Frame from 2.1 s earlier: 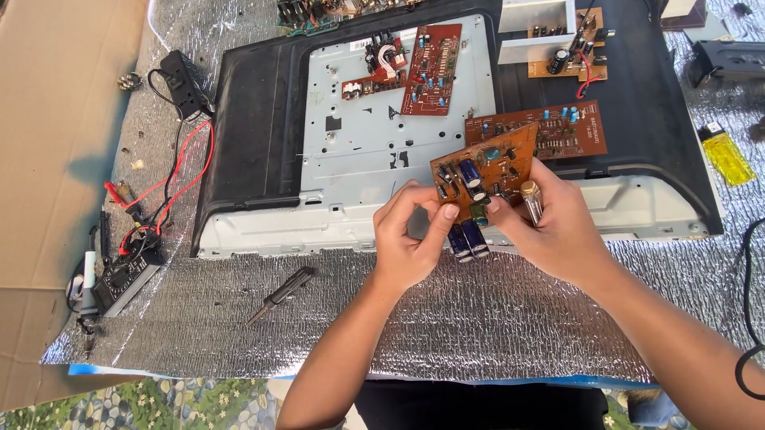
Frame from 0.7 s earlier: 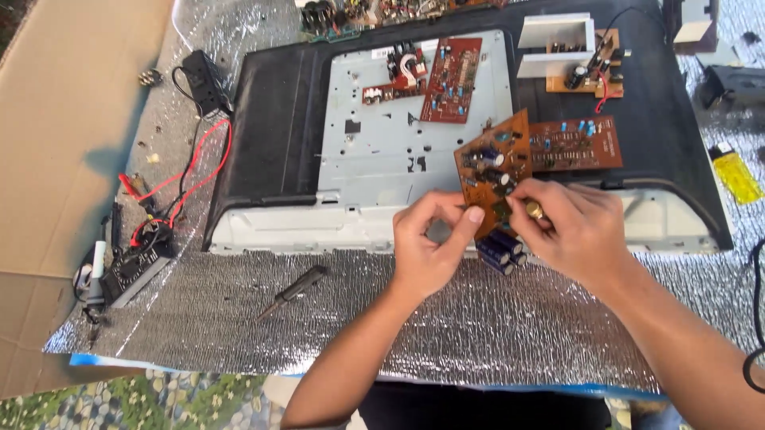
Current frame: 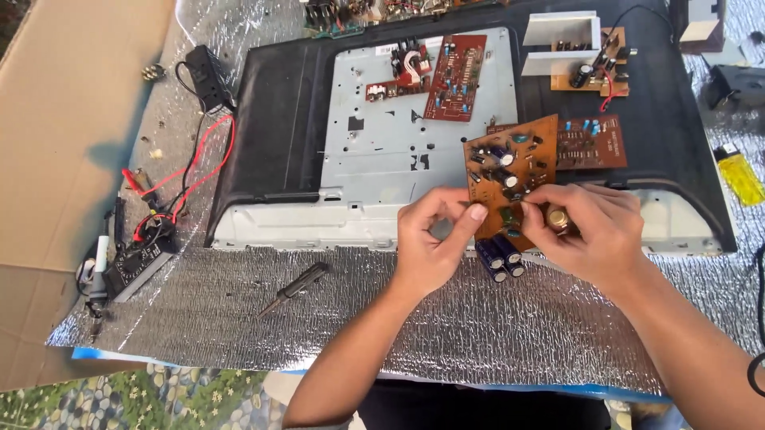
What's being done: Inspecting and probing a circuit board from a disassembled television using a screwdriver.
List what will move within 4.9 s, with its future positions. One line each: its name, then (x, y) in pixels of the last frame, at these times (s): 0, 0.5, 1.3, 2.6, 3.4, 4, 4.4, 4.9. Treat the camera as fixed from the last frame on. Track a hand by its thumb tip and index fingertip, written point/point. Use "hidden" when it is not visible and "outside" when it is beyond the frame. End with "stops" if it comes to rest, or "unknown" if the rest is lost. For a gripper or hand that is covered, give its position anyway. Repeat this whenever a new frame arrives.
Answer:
orange circuit board with large blue capacitors: (510, 185) (508, 184) (510, 183) (515, 182) (494, 188) (490, 186) (478, 183) (490, 208)
clear screwdriver with brass cap: (556, 219) (546, 220) (546, 219) (548, 226) (568, 228) (555, 252) (531, 263) (544, 247)
left hand: (481, 212)/(477, 203) (483, 207)/(480, 201) (483, 206)/(479, 198) (481, 203)/(480, 193) (457, 192)/(445, 184) (481, 215)/(474, 207) (474, 205)/(478, 201) (485, 221)/(488, 216)
right hand: (535, 201)/(537, 198) (533, 197)/(532, 193) (534, 199)/(533, 195) (535, 196)/(535, 197) (526, 215)/(535, 225) (521, 222)/(524, 223) (495, 234)/(499, 226) (483, 297)/(510, 172)

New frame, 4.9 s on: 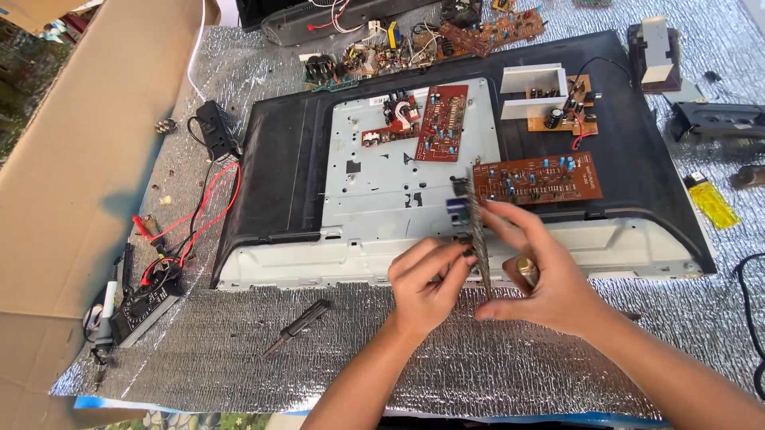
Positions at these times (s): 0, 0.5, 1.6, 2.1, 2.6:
orange circuit board with large blue capacitors: (475, 236) (480, 244) (536, 258) (515, 250) (511, 248)
clear screwdriver with brass cap: (527, 271) (525, 270) (572, 285) (551, 271) (546, 270)
left hand: (471, 249)/(474, 244) (468, 267)/(469, 262) (302, 215)/(207, 227) (494, 278)/(499, 255) (491, 269)/(504, 268)
right hand: (475, 322)/(491, 203) (483, 329)/(489, 209) (537, 345)/(508, 224) (509, 315)/(494, 217) (501, 319)/(499, 201)

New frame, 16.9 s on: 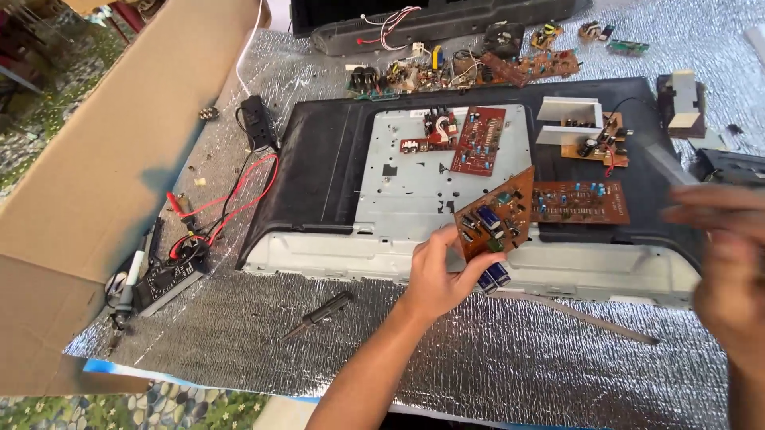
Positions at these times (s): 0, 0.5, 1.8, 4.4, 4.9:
orange circuit board with large blue capacitors: (496, 222) (484, 219) (548, 260) (484, 218) (485, 218)
clear screwdriver with brass cap: (675, 177) (559, 260) (602, 279) hidden hidden
left hand: (499, 256)/(468, 232) (485, 251)/(456, 223) (531, 284)/(517, 242) (488, 250)/(458, 228) (491, 251)/(460, 228)
right hand: (721, 228)/(707, 220) (537, 279)/(544, 240) (561, 289)/(559, 265) outside outside

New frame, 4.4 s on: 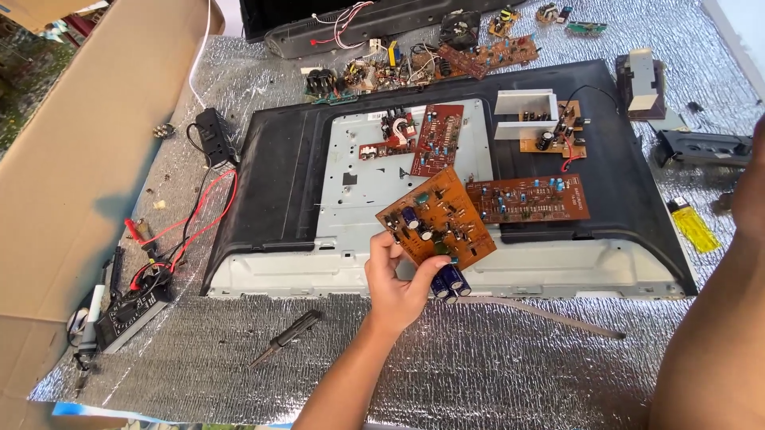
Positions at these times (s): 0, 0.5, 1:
right hand: outside/(739, 125) outside/(732, 101) (762, 116)/(740, 71)

